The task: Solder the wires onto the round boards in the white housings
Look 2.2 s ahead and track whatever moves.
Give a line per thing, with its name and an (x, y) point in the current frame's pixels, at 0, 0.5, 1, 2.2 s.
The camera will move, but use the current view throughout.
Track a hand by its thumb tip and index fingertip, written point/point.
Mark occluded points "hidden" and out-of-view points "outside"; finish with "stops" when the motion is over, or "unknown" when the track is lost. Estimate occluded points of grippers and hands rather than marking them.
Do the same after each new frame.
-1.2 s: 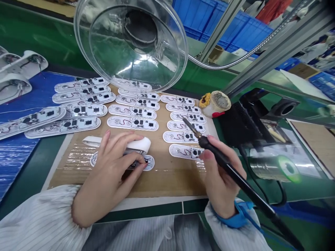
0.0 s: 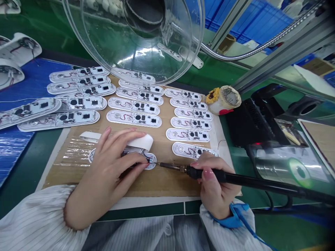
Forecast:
black soldering iron: (230, 178) (230, 177) (259, 169) (232, 183)
left hand: (138, 160)/(143, 166) (141, 159)/(143, 167) (145, 156)/(143, 166) (143, 159)/(144, 168)
right hand: (203, 165)/(193, 168) (196, 165)/(188, 168) (252, 157)/(236, 160) (194, 168)/(187, 169)

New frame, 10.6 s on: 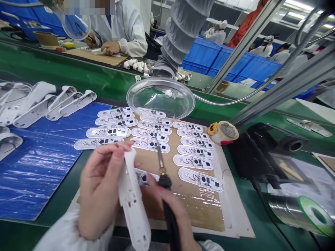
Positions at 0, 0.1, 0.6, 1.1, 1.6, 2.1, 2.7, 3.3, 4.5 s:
black soldering iron: (170, 216) (191, 206) (185, 200) (237, 201) (228, 205) (225, 207) (226, 206) (190, 203) (222, 209)
white plastic housing with wires: (133, 199) (107, 201) (136, 162) (139, 163) (140, 163) (139, 163) (140, 162) (141, 161) (139, 159)
oval white circuit board: (140, 177) (140, 177) (143, 184) (140, 180) (139, 181) (139, 181) (140, 180) (141, 181) (136, 175)
left hand: (121, 150)/(123, 154) (121, 158)/(127, 159) (156, 172)/(159, 179) (155, 179)/(159, 184) (156, 180)/(159, 184) (157, 180)/(159, 184) (156, 175)/(160, 181) (150, 187)/(159, 191) (149, 183)/(152, 185)
right hand: (143, 219)/(160, 188) (158, 207)/(176, 174) (161, 196)/(171, 166) (225, 192)/(211, 181) (204, 191)/(196, 190) (204, 194)/(197, 193) (202, 193)/(195, 193) (165, 201)/(179, 170) (195, 195)/(191, 195)

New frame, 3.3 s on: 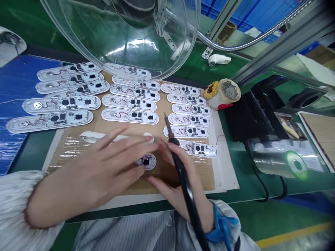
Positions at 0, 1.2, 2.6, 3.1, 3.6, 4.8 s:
black soldering iron: (183, 178) (221, 181) (215, 188) (291, 173) (269, 146) (214, 191)
oval white circuit board: (123, 160) (115, 157) stops
left hand: (133, 169)/(147, 169) (133, 162)/(138, 163) (133, 162)/(136, 168) unknown
right hand: (154, 176)/(169, 144) (189, 168)/(184, 169) (185, 174)/(179, 174) (296, 160)/(253, 153) (248, 128)/(245, 120) (180, 176)/(173, 176)

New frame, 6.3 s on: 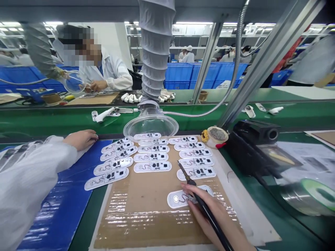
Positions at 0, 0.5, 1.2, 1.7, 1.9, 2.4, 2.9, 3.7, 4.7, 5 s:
black soldering iron: (205, 209) (191, 216) (214, 211) (226, 208) (205, 221) (192, 216) (241, 211) (237, 217) (236, 218) (235, 220)
white plastic housing with wires: (84, 145) (157, 206) (157, 221) (130, 238) (126, 227) (146, 189) stops
oval white circuit board: (191, 197) (189, 195) (189, 195) (187, 198) (164, 210) (154, 206) (154, 205) stops
left hand: (102, 135)/(97, 139) (127, 200)/(138, 190) (140, 193)/(142, 193) (144, 194)/(145, 198) (154, 197)/(160, 199) (165, 195)/(170, 203) (166, 203)/(170, 206) (169, 202)/(170, 205) (168, 198)/(171, 204) (169, 197)/(170, 205)
right hand: (190, 201)/(183, 186) (168, 218)/(172, 183) unknown

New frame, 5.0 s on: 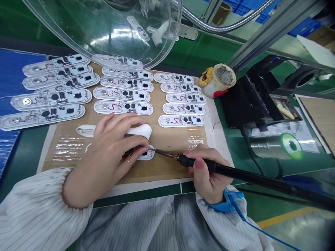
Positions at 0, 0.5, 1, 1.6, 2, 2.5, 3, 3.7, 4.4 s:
black soldering iron: (221, 169) (195, 166) (169, 167) (230, 160) (219, 168) (215, 169) (231, 160) (233, 155) (217, 159)
white plastic housing with wires: (116, 131) (116, 132) (109, 133) stops
oval white circuit board: (120, 151) (117, 153) (109, 150) (111, 154) stops
left hand: (144, 143)/(145, 150) (130, 148)/(144, 149) (144, 156)/(151, 157) (138, 152)/(137, 157) (136, 154)/(136, 159) (136, 153)/(136, 158) (131, 151)/(139, 155) (133, 154)/(137, 156) (137, 152)/(138, 156)
right hand: (189, 157)/(185, 157) (159, 162)/(176, 131) (143, 161)/(149, 129) (205, 146)/(204, 135) (194, 158)/(185, 161) (191, 160)/(183, 162) (225, 152)/(202, 152) (217, 146)/(197, 149) (191, 148)/(180, 154)

